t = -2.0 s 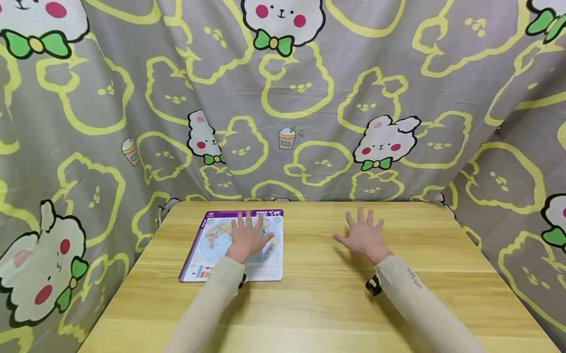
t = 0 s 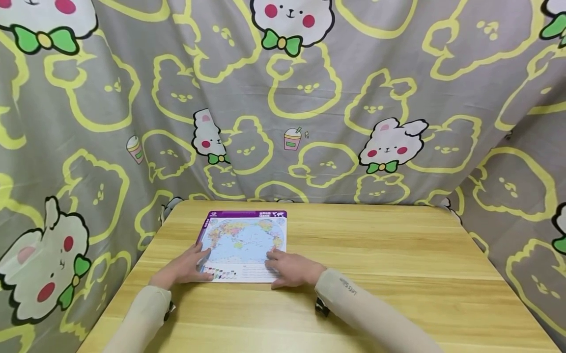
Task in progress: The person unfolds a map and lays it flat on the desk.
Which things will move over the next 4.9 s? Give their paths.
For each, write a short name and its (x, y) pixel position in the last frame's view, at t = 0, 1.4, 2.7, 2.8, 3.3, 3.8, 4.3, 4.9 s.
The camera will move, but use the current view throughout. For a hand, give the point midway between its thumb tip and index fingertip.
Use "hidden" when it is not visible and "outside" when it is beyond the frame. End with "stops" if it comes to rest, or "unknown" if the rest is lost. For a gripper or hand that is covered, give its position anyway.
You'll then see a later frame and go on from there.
purple-edged folding world map: (241, 244) (255, 247) (278, 249) (280, 249) (290, 250) (299, 251) (309, 250) (320, 250)
left hand: (211, 266) (225, 270) (248, 272) (249, 272) (259, 275) (269, 275) (279, 276) (292, 276)
right hand: (267, 278) (283, 281) (308, 283) (311, 283) (322, 285) (332, 285) (343, 283) (355, 281)

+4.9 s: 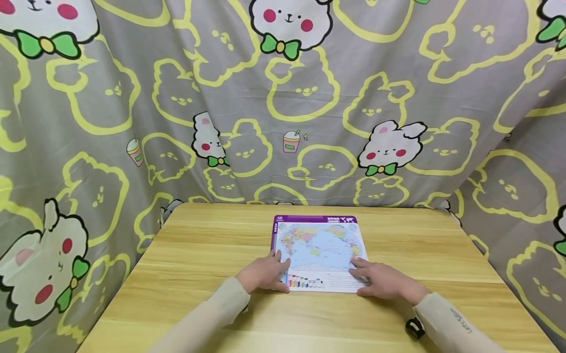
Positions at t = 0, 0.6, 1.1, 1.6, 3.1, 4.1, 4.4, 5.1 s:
purple-edged folding world map: (319, 252) (322, 251) (322, 252) (321, 252) (315, 255) (310, 257) (309, 259) (308, 262)
left hand: (291, 279) (291, 279) (291, 277) (292, 281) (300, 299) (304, 306) (307, 308) (313, 311)
right hand: (355, 283) (358, 283) (358, 283) (359, 281) (363, 273) (361, 265) (359, 261) (357, 256)

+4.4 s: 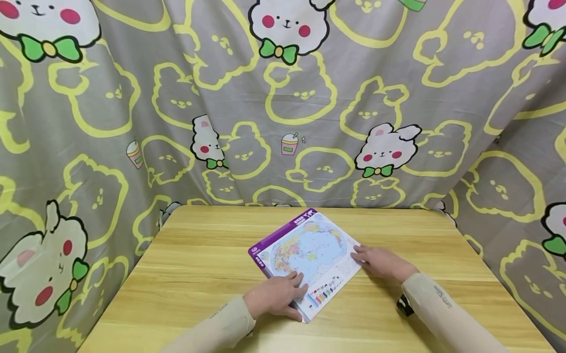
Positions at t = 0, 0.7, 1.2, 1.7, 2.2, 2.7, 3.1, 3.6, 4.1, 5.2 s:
left hand: (306, 307) (312, 310) (315, 312) (316, 308) (294, 278) (282, 268) (280, 271) (280, 274) (281, 278) (281, 286)
right hand: (357, 261) (355, 256) (354, 254) (354, 252) (350, 264) (331, 293) (318, 312) (313, 320) (315, 318) (322, 311)

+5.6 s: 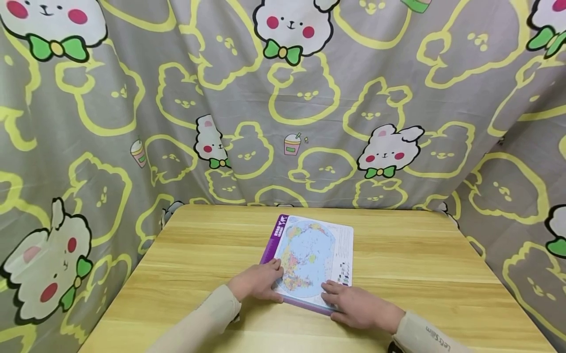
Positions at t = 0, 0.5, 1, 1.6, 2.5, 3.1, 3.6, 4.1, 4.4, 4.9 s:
purple-edged folding world map: (309, 261) (307, 260) (305, 255) (299, 249) (293, 243) stops
right hand: (326, 308) (328, 302) (327, 294) (320, 285) (311, 278) (312, 279) (313, 280) (302, 275) (287, 277) (272, 278)

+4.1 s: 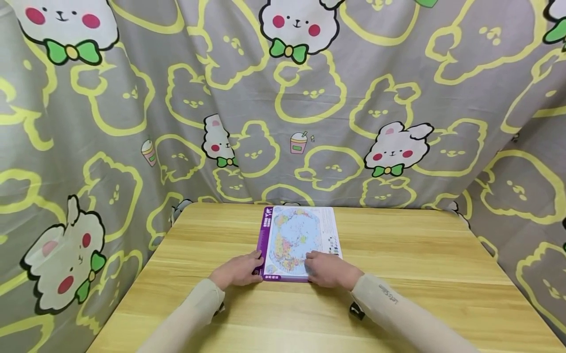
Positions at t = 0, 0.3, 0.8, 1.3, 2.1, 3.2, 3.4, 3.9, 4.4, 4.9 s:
purple-edged folding world map: (300, 242) (299, 242) (300, 242) (300, 241) (299, 241) (301, 241) (302, 240) (305, 240) (309, 238) (313, 236)
right hand: (307, 273) (293, 275) (278, 276) (276, 276) (278, 277) (282, 259) (283, 258) (292, 248) (306, 241) (320, 238)

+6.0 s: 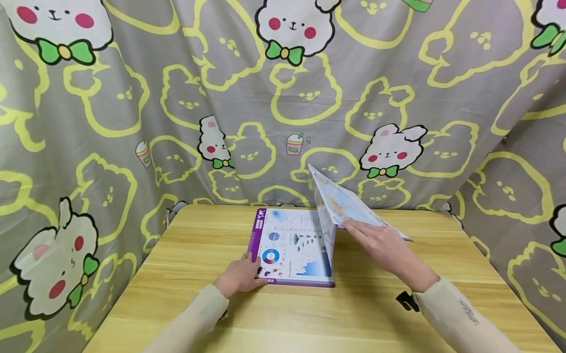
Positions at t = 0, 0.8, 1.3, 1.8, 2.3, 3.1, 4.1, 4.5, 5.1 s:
purple-edged folding world map: (322, 235) (332, 232) (335, 231) (336, 231) (337, 233) (333, 236) (331, 240) stops
left hand: (263, 272) (255, 273) (248, 273) (242, 274) (237, 273) (228, 271) (223, 267) stops
right hand: (351, 233) (373, 234) (385, 237) (392, 241) (396, 246) (394, 254) (395, 273) (388, 275) (388, 282)

